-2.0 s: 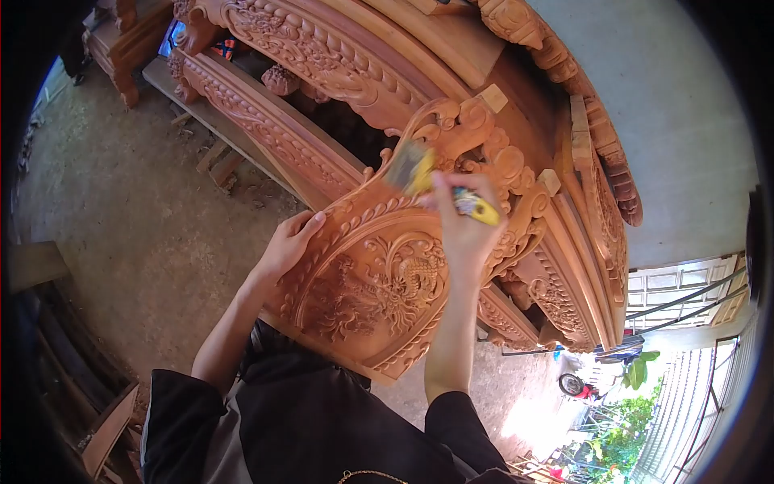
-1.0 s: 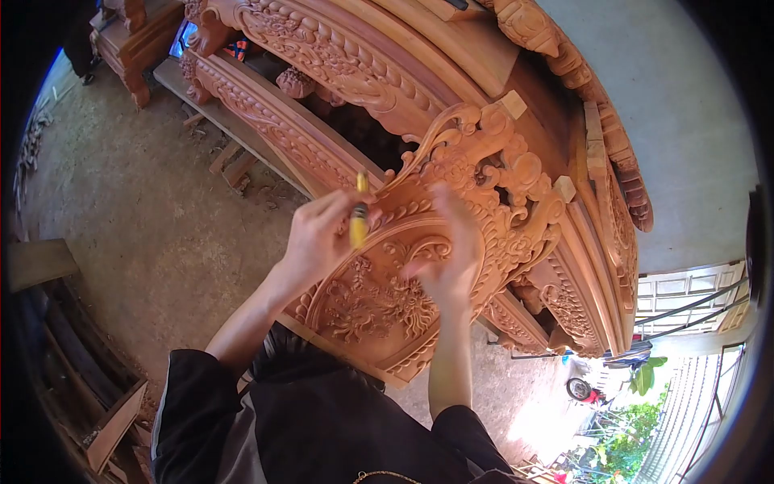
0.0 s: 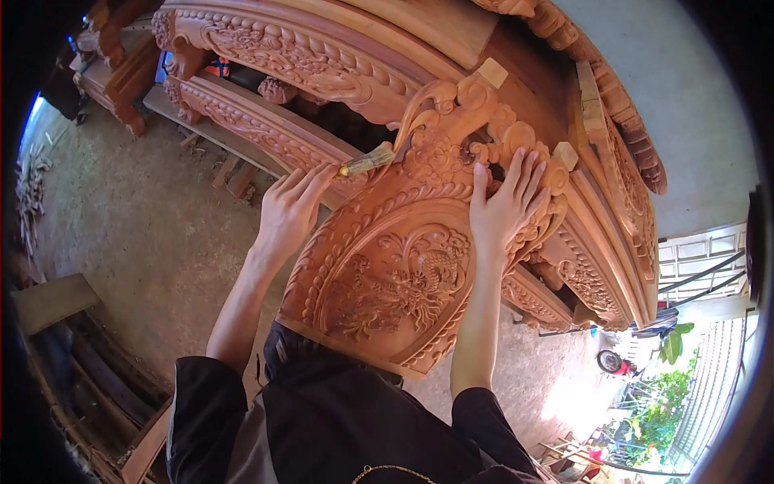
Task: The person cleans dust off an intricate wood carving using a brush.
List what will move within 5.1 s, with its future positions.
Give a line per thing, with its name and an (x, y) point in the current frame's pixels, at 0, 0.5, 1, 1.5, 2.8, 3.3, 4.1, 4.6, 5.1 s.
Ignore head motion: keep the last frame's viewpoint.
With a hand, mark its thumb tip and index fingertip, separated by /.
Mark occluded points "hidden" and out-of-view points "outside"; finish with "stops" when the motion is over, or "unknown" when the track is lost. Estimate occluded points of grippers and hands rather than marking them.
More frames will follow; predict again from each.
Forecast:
yellow-handled paintbrush: (343, 172) (342, 169) (365, 160) (344, 172) (331, 178) (336, 185) (333, 192) (324, 195) (323, 190)
carved wooden dragon panel: (418, 223) (419, 222) (419, 221) (420, 225) (435, 230) (432, 229) (434, 225) stops
left hand: (325, 185)/(332, 165) (323, 182)/(333, 163) (348, 177)/(353, 155) (320, 186)/(331, 163) (326, 187)/(324, 170) (327, 201)/(330, 187) (321, 207)/(329, 202) (306, 212)/(316, 206) (305, 206)/(312, 196)

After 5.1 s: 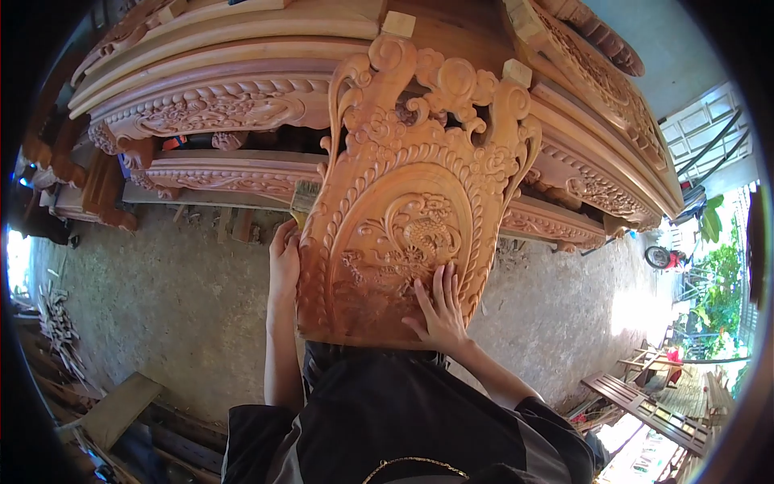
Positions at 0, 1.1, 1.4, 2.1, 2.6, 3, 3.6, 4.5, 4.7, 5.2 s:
yellow-handled paintbrush: (301, 211) (378, 182) (374, 195) (409, 110) (398, 90) (417, 69) (402, 29) (370, 78) (369, 77) (379, 109)
carved wooden dragon panel: (411, 196) (392, 213) (399, 204) stops
left hand: (291, 233)/(294, 220) (314, 257)/(294, 235) (307, 249)/(306, 239) (306, 246)/(325, 244) stops
right hand: (409, 315)/(421, 278) (371, 183)/(369, 162) (372, 189)/(369, 178) (390, 126)/(396, 117) (374, 104)/(381, 95) (408, 59)/(416, 55) (383, 31)/(394, 33) (349, 86)/(365, 84) (349, 90)/(365, 87) (361, 111)/(369, 103)

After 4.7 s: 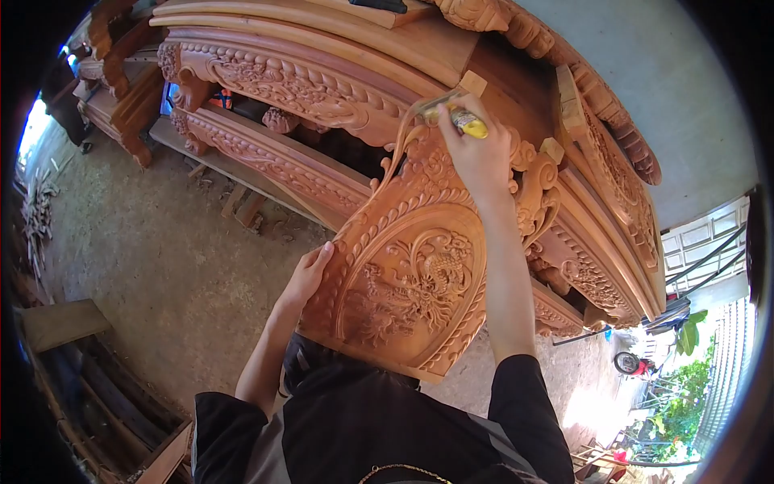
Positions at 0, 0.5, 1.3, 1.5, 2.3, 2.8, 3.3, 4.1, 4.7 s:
yellow-handled paintbrush: (451, 115) (449, 143) (445, 176) (455, 182) (475, 219) (515, 241) (534, 267) (550, 277) (556, 277)
right hand: (433, 118)/(444, 122) (436, 139)/(443, 136) (438, 175)/(442, 170) (451, 169)/(454, 165) (470, 209)/(473, 205) (525, 224)/(529, 222) (532, 257)/(532, 253) (547, 272)/(549, 268) (553, 266)/(554, 263)

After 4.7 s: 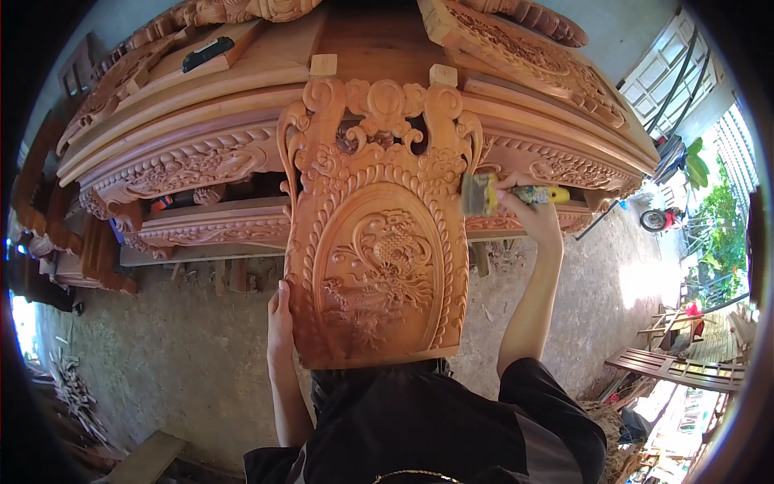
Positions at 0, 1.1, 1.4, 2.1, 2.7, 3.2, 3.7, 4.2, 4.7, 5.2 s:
yellow-handled paintbrush: (512, 194) (507, 136) (507, 121) (473, 162) (472, 114) (468, 94) (478, 86) (473, 91) (458, 108) (448, 107)
right hand: (501, 184)/(502, 180) (498, 131)/(495, 131) (498, 118)/(497, 116) (472, 142)/(473, 139) (460, 111)/(463, 110) (456, 87)/(467, 92) (468, 80)/(479, 93) (466, 82)/(471, 92) (448, 103)/(454, 102) (443, 99)/(445, 98)

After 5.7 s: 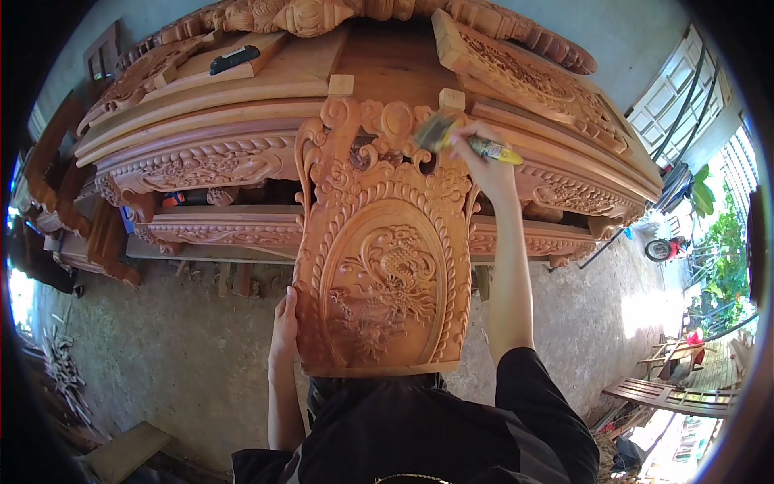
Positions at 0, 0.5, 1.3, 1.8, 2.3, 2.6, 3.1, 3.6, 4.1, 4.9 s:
yellow-handled paintbrush: (464, 140) (463, 135) (428, 105) (408, 98) (402, 100) (393, 109) (366, 113) (337, 108) (322, 136) (430, 107)
right hand: (459, 134)/(461, 133) (452, 132)/(453, 132) (415, 103)/(421, 106) (399, 92)/(406, 92) (390, 97)/(397, 95) (380, 104)/(382, 104) (352, 109)/(358, 109) (327, 102)/(341, 105) (317, 135)/(324, 125) (420, 99)/(425, 105)

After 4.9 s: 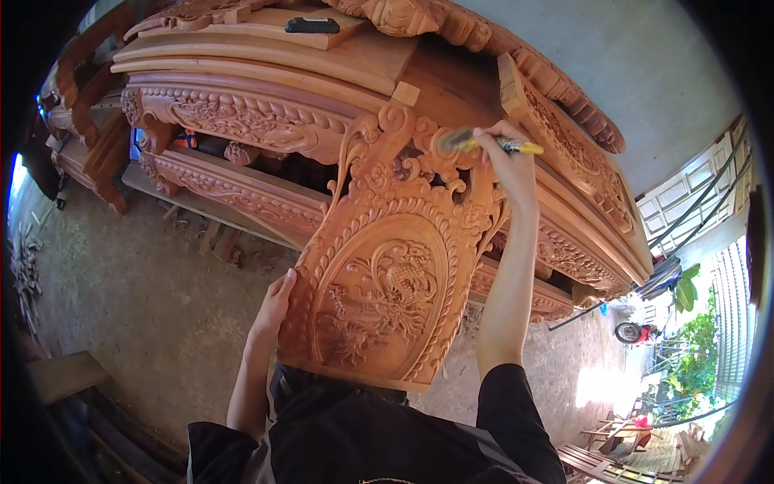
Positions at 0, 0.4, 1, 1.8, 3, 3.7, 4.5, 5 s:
yellow-handled paintbrush: (489, 143) (478, 145) (468, 131) (502, 144) (482, 321) (498, 298) (449, 384) (457, 384)
carved wooden dragon panel: (392, 248) (392, 248) (390, 248) (393, 246) (394, 256) (395, 256) (392, 261) (390, 264)
right hand: (482, 133)/(484, 140) (465, 138)/(466, 142) (462, 123)/(464, 127) (492, 136)/(491, 140) (473, 316)/(477, 316) (483, 303)/(489, 299) (445, 382)/(446, 376) (453, 381)/(454, 378)

